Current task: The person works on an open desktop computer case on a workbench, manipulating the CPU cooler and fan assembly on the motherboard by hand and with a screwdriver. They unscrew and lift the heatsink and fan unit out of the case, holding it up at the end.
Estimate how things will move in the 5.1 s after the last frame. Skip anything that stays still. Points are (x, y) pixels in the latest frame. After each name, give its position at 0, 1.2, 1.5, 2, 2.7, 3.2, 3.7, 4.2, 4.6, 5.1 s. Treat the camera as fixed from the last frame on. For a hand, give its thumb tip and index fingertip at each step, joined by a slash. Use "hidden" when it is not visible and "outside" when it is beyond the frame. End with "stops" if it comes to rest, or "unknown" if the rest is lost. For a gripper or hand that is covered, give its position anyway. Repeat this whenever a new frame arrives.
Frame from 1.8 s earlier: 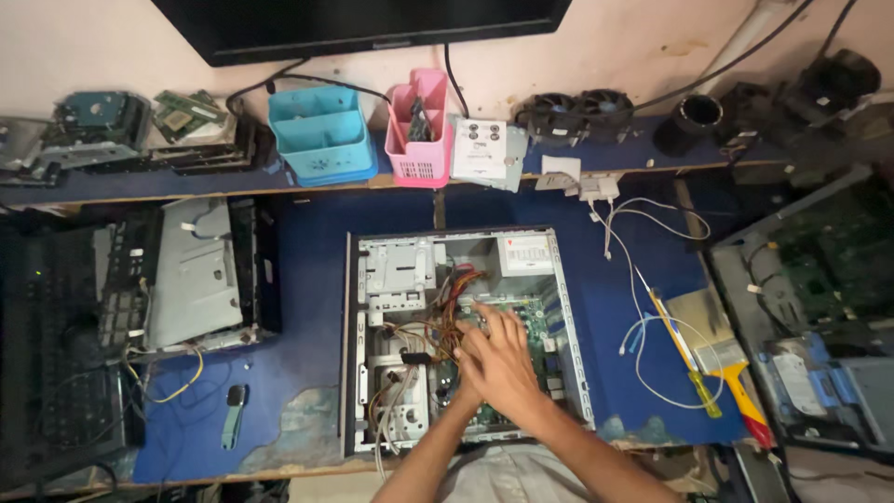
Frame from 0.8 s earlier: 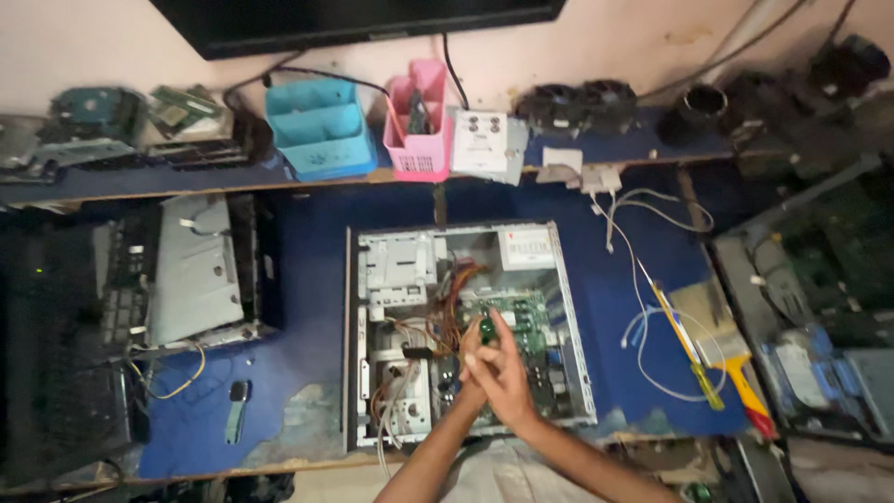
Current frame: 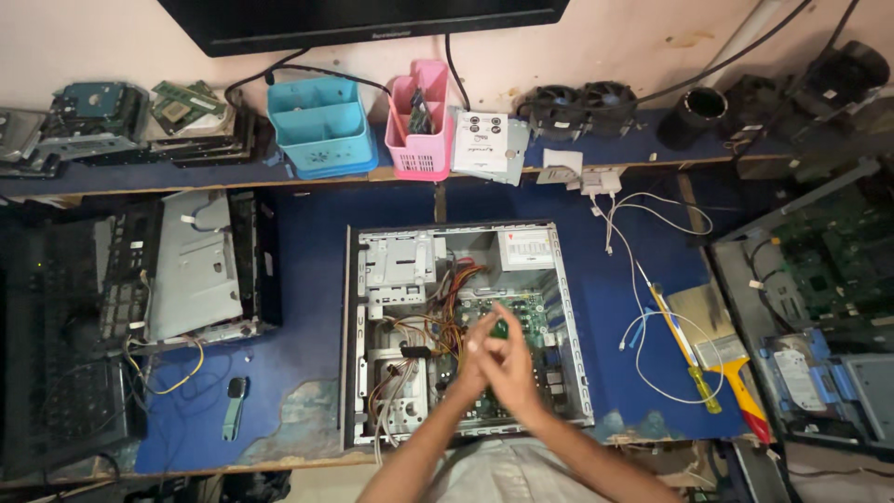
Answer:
green-handled screwdriver: (497, 333) (559, 340) (556, 347) (555, 350) (544, 371) (557, 360) (521, 352) (538, 371) (531, 337) (526, 332)
left hand: (519, 347)/(517, 329) (505, 349)/(505, 333) (508, 359)/(512, 348) (512, 358)/(515, 349) (513, 358)/(515, 352) (511, 358)/(514, 350) (511, 362)/(513, 352) (511, 359)/(514, 347) (533, 352)/(531, 346) (529, 351)/(524, 339)
right hand: (474, 344)/(495, 300) (561, 343)/(566, 335) (552, 348)/(557, 339) (548, 349)/(559, 343) (569, 368)/(568, 400) (608, 335)/(598, 369) (517, 347)/(517, 363) (541, 350)/(537, 375) (519, 313)/(532, 334) (501, 325)/(498, 325)

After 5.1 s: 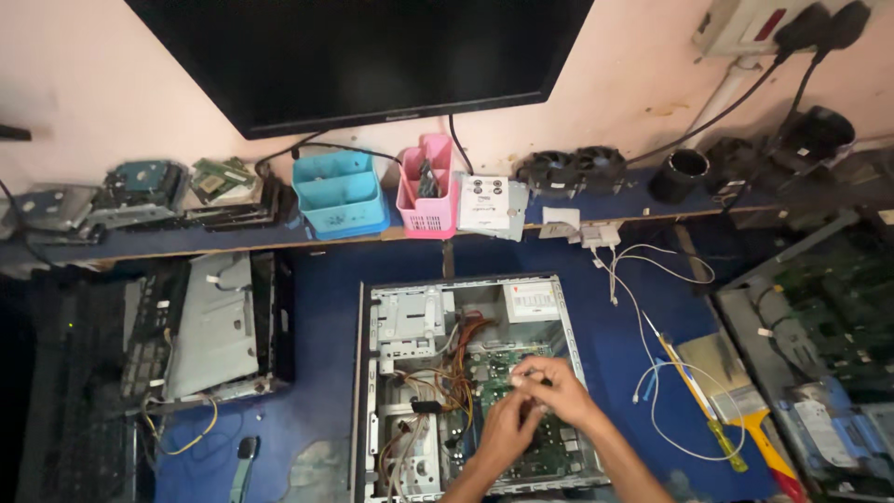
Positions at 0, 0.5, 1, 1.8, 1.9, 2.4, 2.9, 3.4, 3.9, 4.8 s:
right hand: (512, 379)/(509, 380) (533, 376)/(541, 362) (530, 383)/(540, 372) (532, 359)/(529, 371) (544, 360)/(545, 358) (535, 361)/(525, 372) (533, 363)/(528, 370) (518, 386)/(532, 360) (516, 397)/(529, 369) (529, 369)/(528, 367)

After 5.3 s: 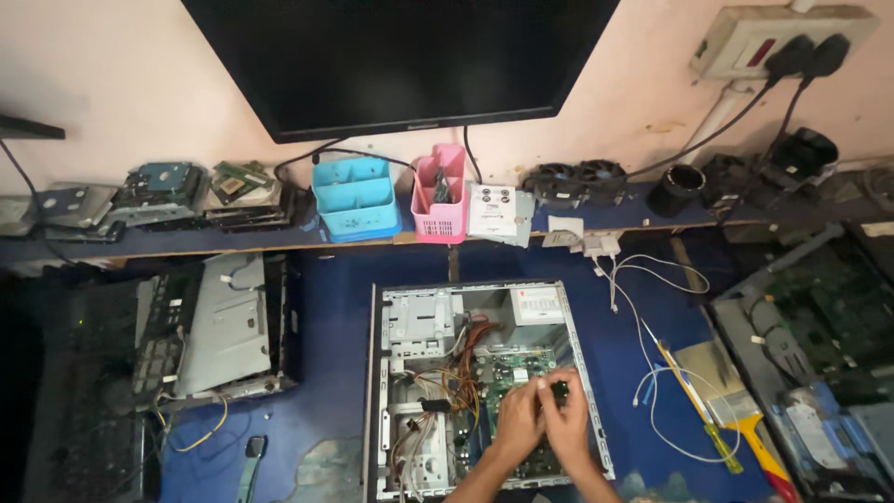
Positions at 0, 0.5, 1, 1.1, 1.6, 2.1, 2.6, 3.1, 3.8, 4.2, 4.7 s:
green-handled screwdriver: (553, 393) (547, 400) (556, 389) (559, 390) (531, 397) (535, 393) (544, 396) (533, 402) (540, 401) (562, 394) (556, 387)
left hand: (549, 400)/(547, 384) (552, 412)/(551, 393) (555, 400)/(556, 380) (556, 399)/(554, 381) (547, 402)/(536, 389) (562, 394)/(563, 378) (560, 397)/(562, 379) (560, 393)/(551, 374) (566, 385)/(563, 377) (580, 399)/(580, 381) (563, 372)/(562, 370)
right hand: (541, 380)/(547, 380) (545, 368)/(545, 398) (551, 373)/(547, 367) (555, 377)/(554, 366) (528, 368)/(528, 387) (513, 373)/(509, 391) (523, 368)/(523, 382) (513, 389)/(515, 379) (517, 398)/(520, 384) (558, 383)/(545, 400) (548, 380)/(562, 371)

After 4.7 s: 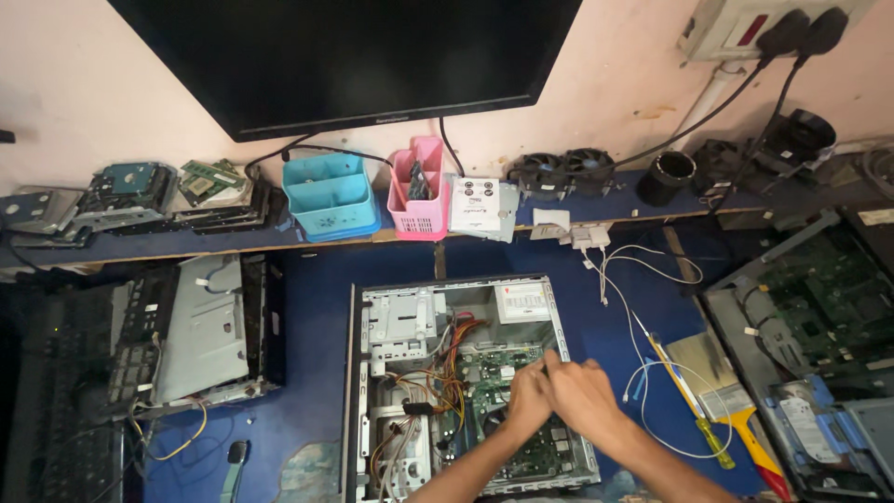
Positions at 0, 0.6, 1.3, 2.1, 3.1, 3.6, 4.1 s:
green-handled screwdriver: (548, 381) (548, 385) (541, 394) (527, 388) (536, 384) (530, 387) (534, 391)
left hand: (555, 365)/(554, 364) (562, 389)/(559, 379) (560, 404)/(561, 387) (541, 399)/(528, 382) (542, 399)/(527, 390) (541, 400)/(530, 387) (545, 406)/(538, 391)
right hand: (539, 375)/(554, 365) (537, 388)/(548, 372) (552, 396)/(542, 372) (539, 399)/(532, 384) (543, 397)/(539, 373) (554, 394)/(537, 379) (545, 400)/(547, 385)

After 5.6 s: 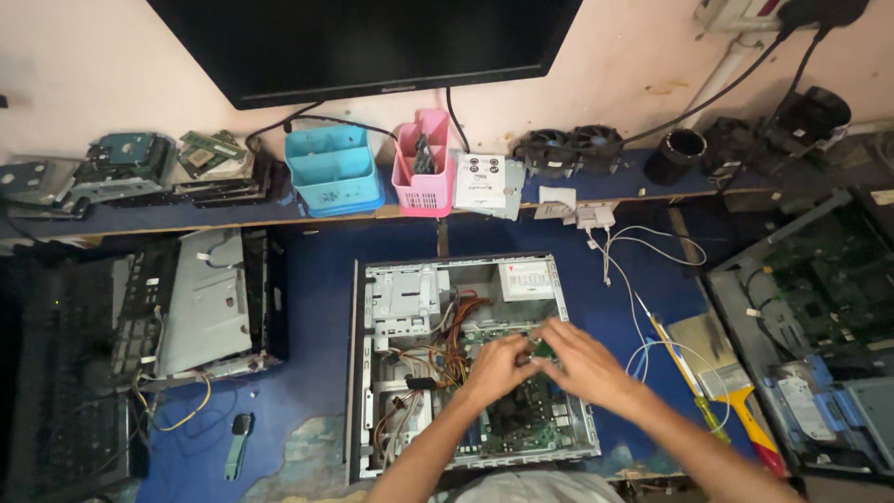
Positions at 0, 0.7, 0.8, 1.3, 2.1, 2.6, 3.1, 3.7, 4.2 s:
green-handled screwdriver: (538, 352) (537, 364) (539, 367) (522, 376) (528, 371) (535, 367) (542, 375) (562, 375) (586, 381)
left hand: (538, 368)/(526, 357) (543, 373)/(538, 357) (545, 381)/(543, 369) (532, 382)/(523, 375) (540, 382)/(533, 365) (539, 383)/(532, 361) (548, 368)/(526, 359) (553, 385)/(542, 374) (507, 390)/(509, 377)
right hand: (538, 364)/(534, 335) (519, 359)/(533, 340) (527, 352)/(535, 341) (501, 376)/(506, 354) (518, 335)/(513, 333) (534, 327)/(530, 336) (517, 372)/(557, 340) (551, 347)/(564, 360) (617, 357)/(618, 384)

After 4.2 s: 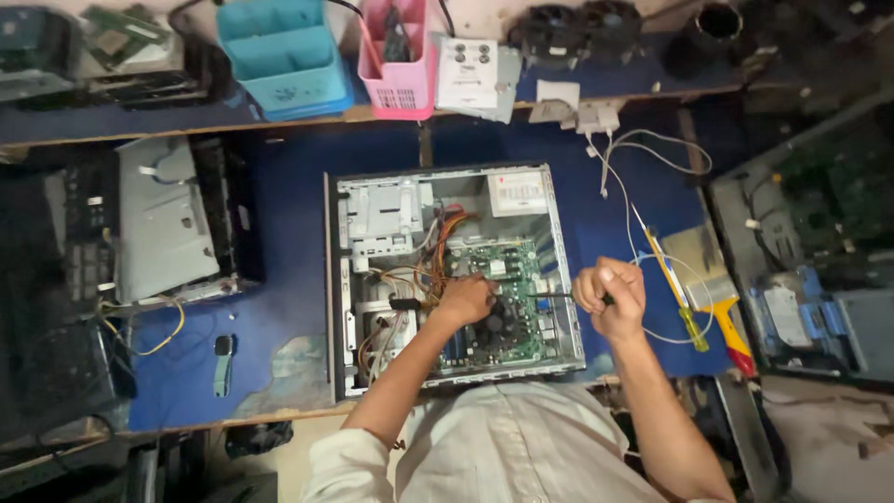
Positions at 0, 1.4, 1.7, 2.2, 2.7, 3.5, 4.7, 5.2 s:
green-handled screwdriver: (573, 295) (550, 339) (548, 339) (548, 345) (547, 350) (549, 365) (557, 351) (560, 352)
left hand: (493, 301)/(496, 289) (492, 302)/(500, 295) (494, 307)/(501, 297) (497, 307)/(500, 294) (500, 303)/(503, 288) (546, 311)/(567, 345) (563, 335)/(568, 338) (555, 357)/(556, 339)
right hand: (606, 271)/(605, 297) (554, 338)/(567, 361) (545, 338)/(567, 357) (547, 344)/(567, 362) (544, 350)/(563, 369) (525, 358)/(538, 356) (538, 348)/(549, 334) (561, 331)/(552, 347)

